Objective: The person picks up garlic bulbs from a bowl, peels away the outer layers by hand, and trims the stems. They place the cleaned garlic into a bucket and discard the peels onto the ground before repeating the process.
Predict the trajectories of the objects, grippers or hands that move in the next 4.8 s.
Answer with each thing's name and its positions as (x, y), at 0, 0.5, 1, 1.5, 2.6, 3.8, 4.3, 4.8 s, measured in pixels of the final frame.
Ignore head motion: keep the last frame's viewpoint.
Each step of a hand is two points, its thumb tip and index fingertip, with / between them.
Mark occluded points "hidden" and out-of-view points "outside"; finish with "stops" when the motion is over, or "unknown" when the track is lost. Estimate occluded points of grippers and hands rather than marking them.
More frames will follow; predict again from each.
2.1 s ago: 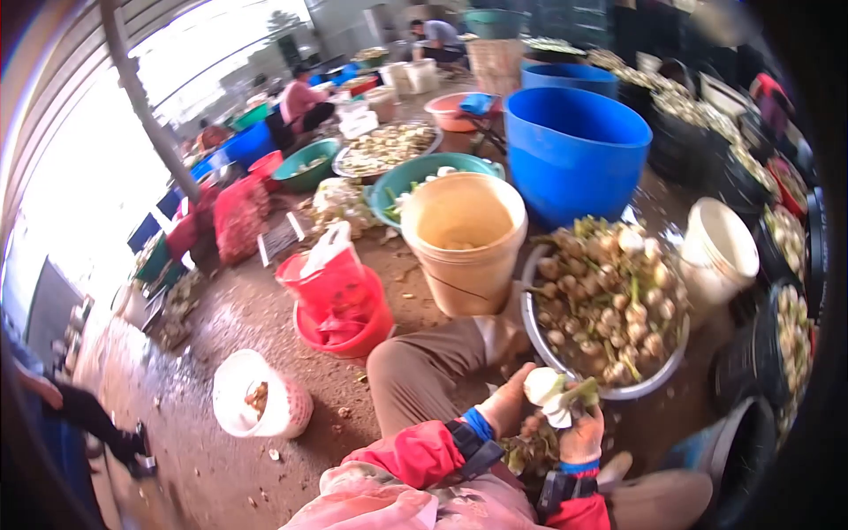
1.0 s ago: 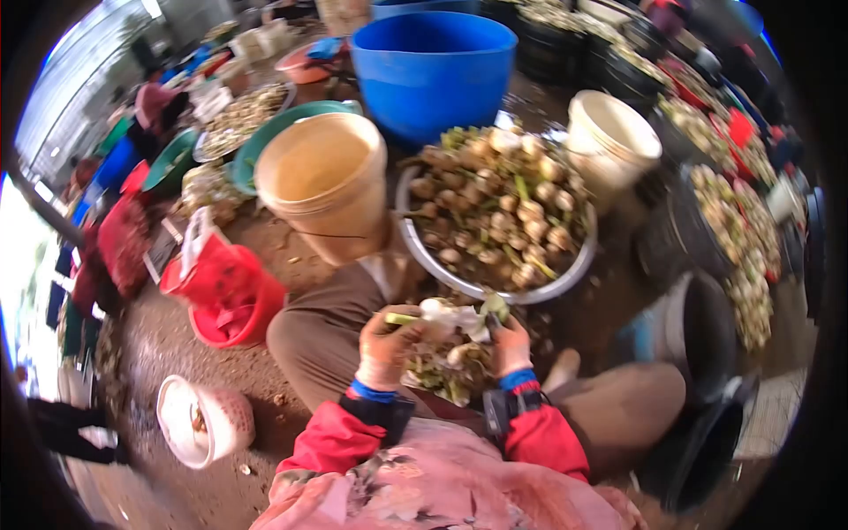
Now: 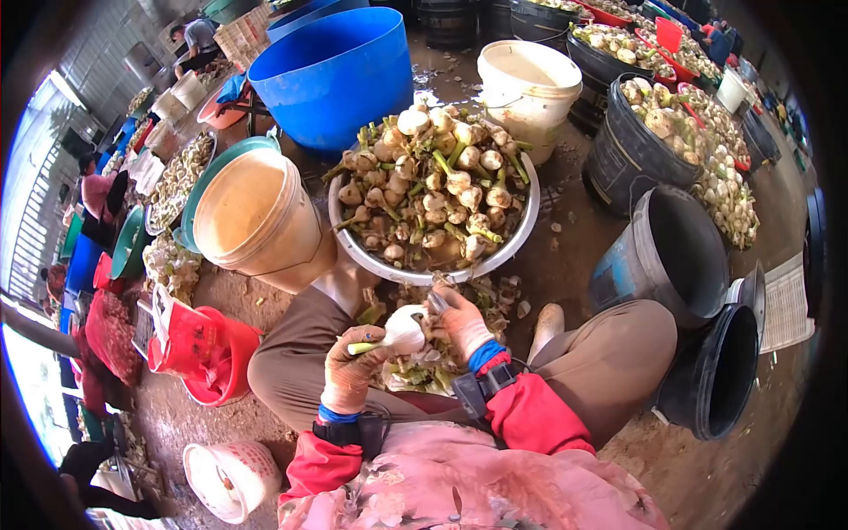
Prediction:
small knife: (436, 302) (451, 284) (428, 307) hidden (427, 308) (438, 305) (436, 307) (446, 301)
left hand: (390, 354)/(382, 336) (364, 334)/(382, 323) (380, 333)/(380, 317) (340, 183)/(344, 175) (390, 252)/(380, 231) (429, 326)/(420, 293) (404, 301)/(423, 297) (393, 288)/(429, 296)
right hand: (437, 312)/(433, 290) (449, 283)/(449, 270) (424, 307)/(418, 296) (419, 334)/(410, 324) (422, 303)/(420, 294) (429, 311)/(423, 291) (437, 305)/(432, 284) (445, 307)/(442, 278)

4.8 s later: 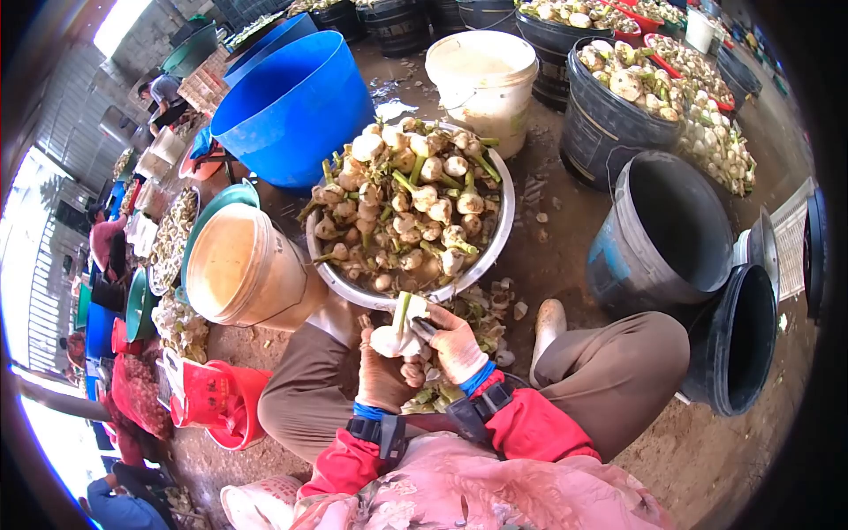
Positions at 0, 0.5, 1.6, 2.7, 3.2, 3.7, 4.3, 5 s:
garlic bulb with green stem: (396, 341) (413, 354) (452, 109) hidden hidden hidden hidden hidden
garlic bulb with green stem: hidden hidden hidden hidden hidden (473, 209) (425, 313) (410, 326)
small knife: (423, 327) (429, 325) hidden (478, 309) (477, 312) (483, 291) (433, 318) (429, 314)
white plastic bucket: (481, 87) (481, 87) (481, 87) (515, 97) (510, 104) stops
left hand: (363, 327)/(401, 328) (400, 351)/(396, 343) (423, 113)/(442, 117) (538, 96)/(532, 97) (490, 172)/(497, 167) (482, 205)/(479, 196) (383, 295)/(396, 286) (425, 335)/(407, 301)
right hand: (422, 334)/(415, 305) (424, 329)/(416, 305) (436, 346)/(428, 332) (477, 307)/(474, 299) (476, 307)/(474, 302) (482, 292)/(488, 275) (428, 310)/(425, 295) (433, 322)/(421, 293)

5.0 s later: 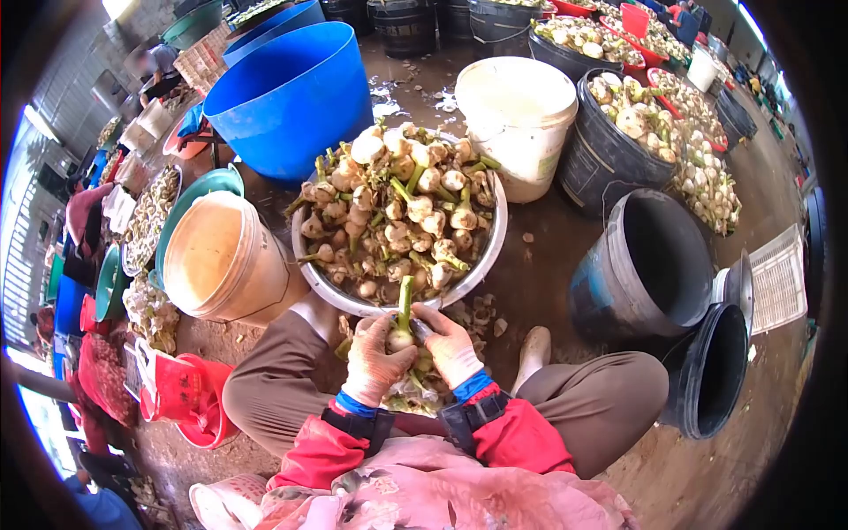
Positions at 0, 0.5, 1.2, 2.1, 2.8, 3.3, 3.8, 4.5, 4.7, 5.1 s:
garlic bulb with green stem: (400, 339) (408, 342) (401, 341) (380, 312) (210, 237) hidden hidden hidden hidden hidden
garlic bulb with green stem: hidden hidden hidden hidden hidden hidden (421, 288) (406, 335) (397, 323) (407, 328)
small knife: (420, 329) (422, 334) (423, 332) hidden hidden (425, 334) (436, 306) (424, 321) (424, 323) (434, 321)
left hand: (416, 350)/(399, 315) (418, 347)/(406, 316) (412, 342)/(390, 311) (359, 297)/(375, 302) (202, 256)/(212, 249) (427, 217)/(433, 196) (412, 289)/(420, 270) (427, 350)/(411, 319) (368, 312)/(389, 304) (416, 337)/(397, 312)
right hand: (423, 338)/(413, 307) (421, 335)/(417, 309) (419, 326)/(415, 311) (415, 362)/(402, 347) (419, 352)/(415, 337) (421, 332)/(421, 325) (433, 311)/(428, 293) (414, 321)/(411, 311) (422, 323)/(417, 298) (422, 329)/(421, 303)

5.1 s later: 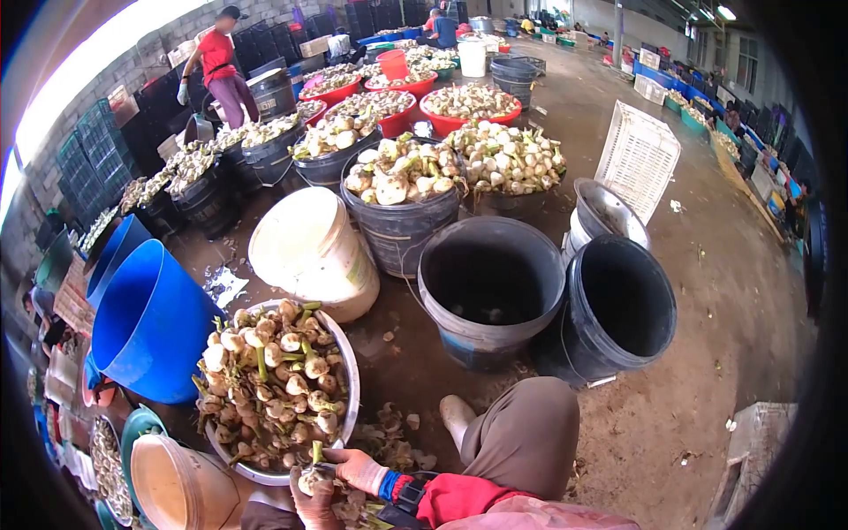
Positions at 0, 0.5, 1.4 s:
left hand: (322, 482)/(304, 470) (323, 483)/(295, 472) (304, 484)/(313, 483)

